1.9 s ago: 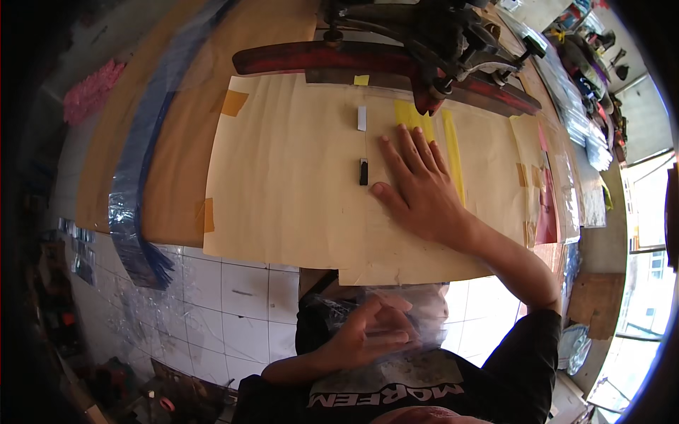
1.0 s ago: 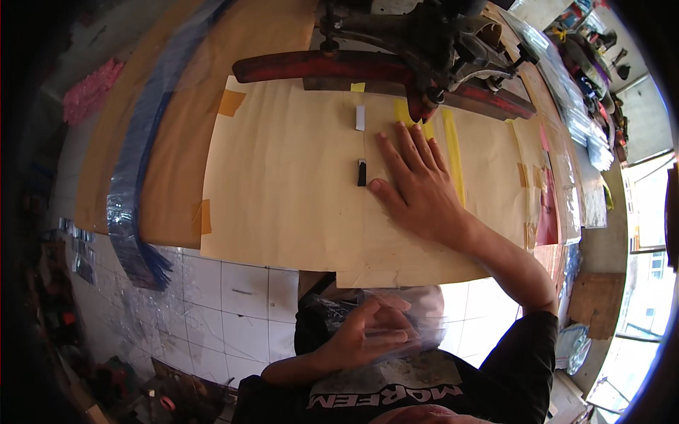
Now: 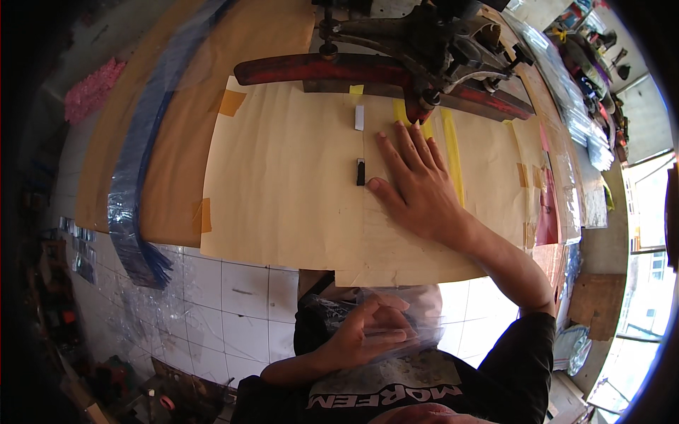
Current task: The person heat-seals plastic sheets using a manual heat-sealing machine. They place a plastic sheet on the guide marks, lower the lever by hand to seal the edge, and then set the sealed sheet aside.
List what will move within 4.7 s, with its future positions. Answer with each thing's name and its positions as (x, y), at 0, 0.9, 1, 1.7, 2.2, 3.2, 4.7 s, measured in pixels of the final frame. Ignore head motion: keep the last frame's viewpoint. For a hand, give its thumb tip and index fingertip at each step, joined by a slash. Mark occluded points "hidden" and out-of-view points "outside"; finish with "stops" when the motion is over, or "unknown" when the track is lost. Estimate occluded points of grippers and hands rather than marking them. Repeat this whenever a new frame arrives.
clear plastic sheet: hidden (404, 206) (404, 206) (407, 205) (407, 205) (407, 205) (468, 208)
left hand: (401, 336)/(403, 305) (400, 336)/(401, 304) (401, 336)/(400, 304) (396, 332)/(397, 303) (396, 332)/(399, 303) (397, 327)/(397, 301) (389, 342)/(404, 318)

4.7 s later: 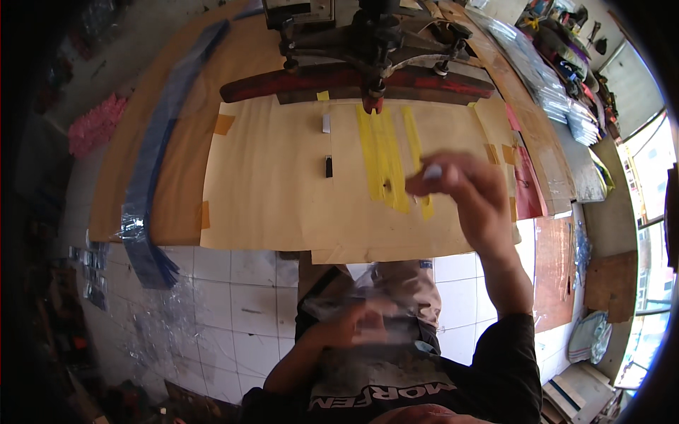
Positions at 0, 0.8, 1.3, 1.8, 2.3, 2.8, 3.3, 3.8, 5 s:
bundle of clear plastic sheets: (382, 326) (394, 354) (395, 360) (385, 345) (379, 330) (378, 327) (378, 327) (380, 326) (370, 320)
clear plastic sheet: hidden (426, 286) (398, 209) (378, 216) (373, 204) (373, 204) (373, 203) (374, 202) (372, 195)
left hand: (380, 331)/(392, 306) (383, 370)/(414, 336) (382, 368)/(410, 339) (390, 358)/(408, 308) (386, 334)/(388, 274) (384, 331)/(386, 271) (384, 330)/(384, 270) (385, 327)/(384, 270) (377, 323)/(382, 282)
right hand: (443, 171)/(422, 163) (454, 292)/(425, 280) (407, 178)/(417, 141) (365, 214)/(374, 168) (350, 183)/(361, 139) (348, 180)/(358, 138) (348, 177)/(359, 137) (348, 176)/(358, 136) (435, 302)/(426, 294)

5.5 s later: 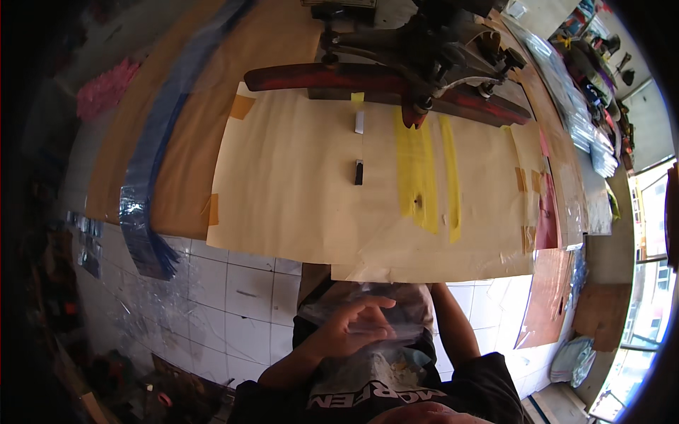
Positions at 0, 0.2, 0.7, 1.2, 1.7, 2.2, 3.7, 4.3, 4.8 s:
bundle of clear plastic sheets: (380, 329) (379, 328) (381, 322) (410, 339) (395, 376) (388, 360) (392, 333) stops
clear plastic sheet: hidden hidden hidden (415, 303) (436, 187) (409, 217) (399, 214) hidden hidden
left hand: (382, 334)/(391, 300) (382, 332)/(388, 300) (377, 326)/(384, 296) (422, 344)/(428, 319) (388, 384)/(411, 365) (391, 368)/(405, 346) (400, 337)/(405, 299) stops
right hand: (413, 245)/(410, 235) (412, 240)/(410, 229) (428, 297)/(416, 269) (456, 319)/(424, 295) (467, 147)/(455, 132) (410, 204)/(412, 162) (383, 186)/(396, 143) unknown

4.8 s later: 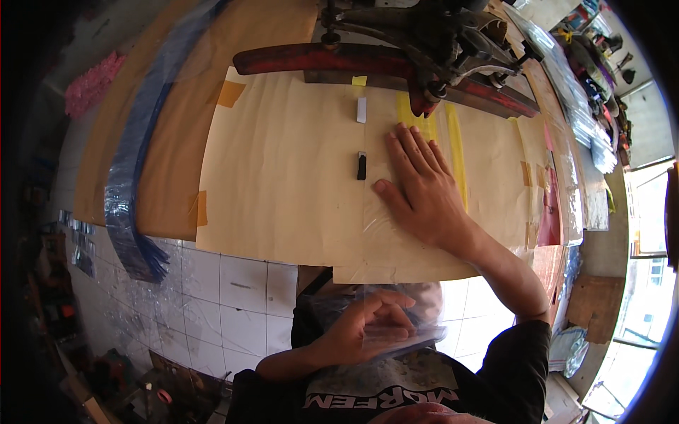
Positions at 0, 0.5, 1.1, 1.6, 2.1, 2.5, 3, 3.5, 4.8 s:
bundle of clear plastic sheets: (397, 335) (397, 335) (395, 334) (394, 333) (395, 331) (395, 332) (396, 332) (392, 333) (385, 319)
left hand: (403, 336)/(409, 300) (404, 333)/(408, 299) (399, 335)/(406, 299) (401, 334)/(407, 297) (401, 333)/(406, 297) (402, 334)/(406, 298) (403, 335)/(408, 299) (399, 336)/(404, 299) (387, 326)/(389, 299)

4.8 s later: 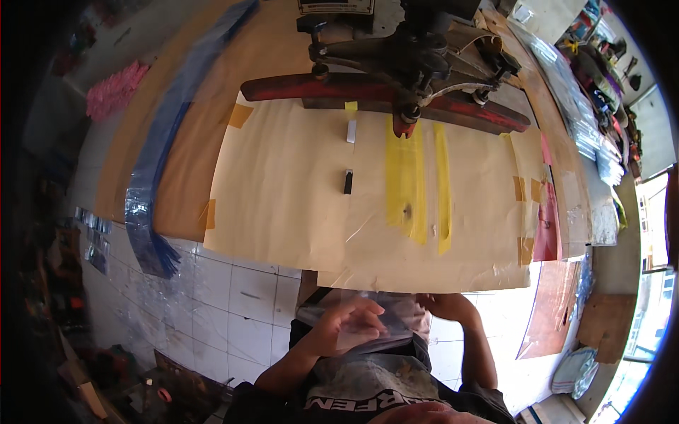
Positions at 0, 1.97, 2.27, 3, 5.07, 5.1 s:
bundle of clear plastic sheets: (371, 326) (393, 349) (376, 376) (372, 339) (512, 325) (511, 324)
clear plastic sheet: (388, 218) (388, 218) (388, 218) (489, 200) hidden hidden
left hand: (374, 333)/(376, 308) (406, 352)/(415, 329) (366, 382)/(392, 367) (367, 343)/(386, 322) (490, 339)/(511, 345) (489, 338)/(510, 343)
right hand: (418, 295)/(415, 292) (444, 304)/(422, 293) (501, 193)/(480, 192) (577, 191)/(541, 171) (576, 259)/(569, 252) (576, 259)/(570, 253)

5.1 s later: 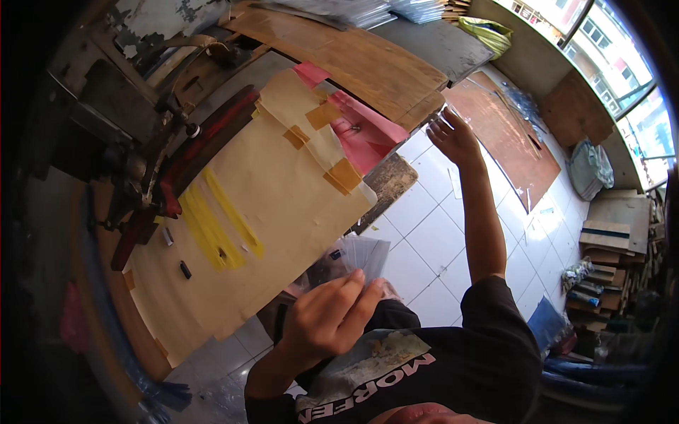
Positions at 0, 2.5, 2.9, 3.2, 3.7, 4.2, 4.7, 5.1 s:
bundle of clear plastic sheets: (363, 261) (521, 38) (497, 6) outside (308, 26) (279, 44) (283, 32) (263, 45)
left hand: (353, 289)/(376, 280) (447, 60)/(440, 42) (499, 86)/(495, 77) (400, 62)/(404, 63) (375, 73)/(371, 71) (379, 74)/(368, 66) (370, 68)/(341, 50) (297, 360)/(306, 328)

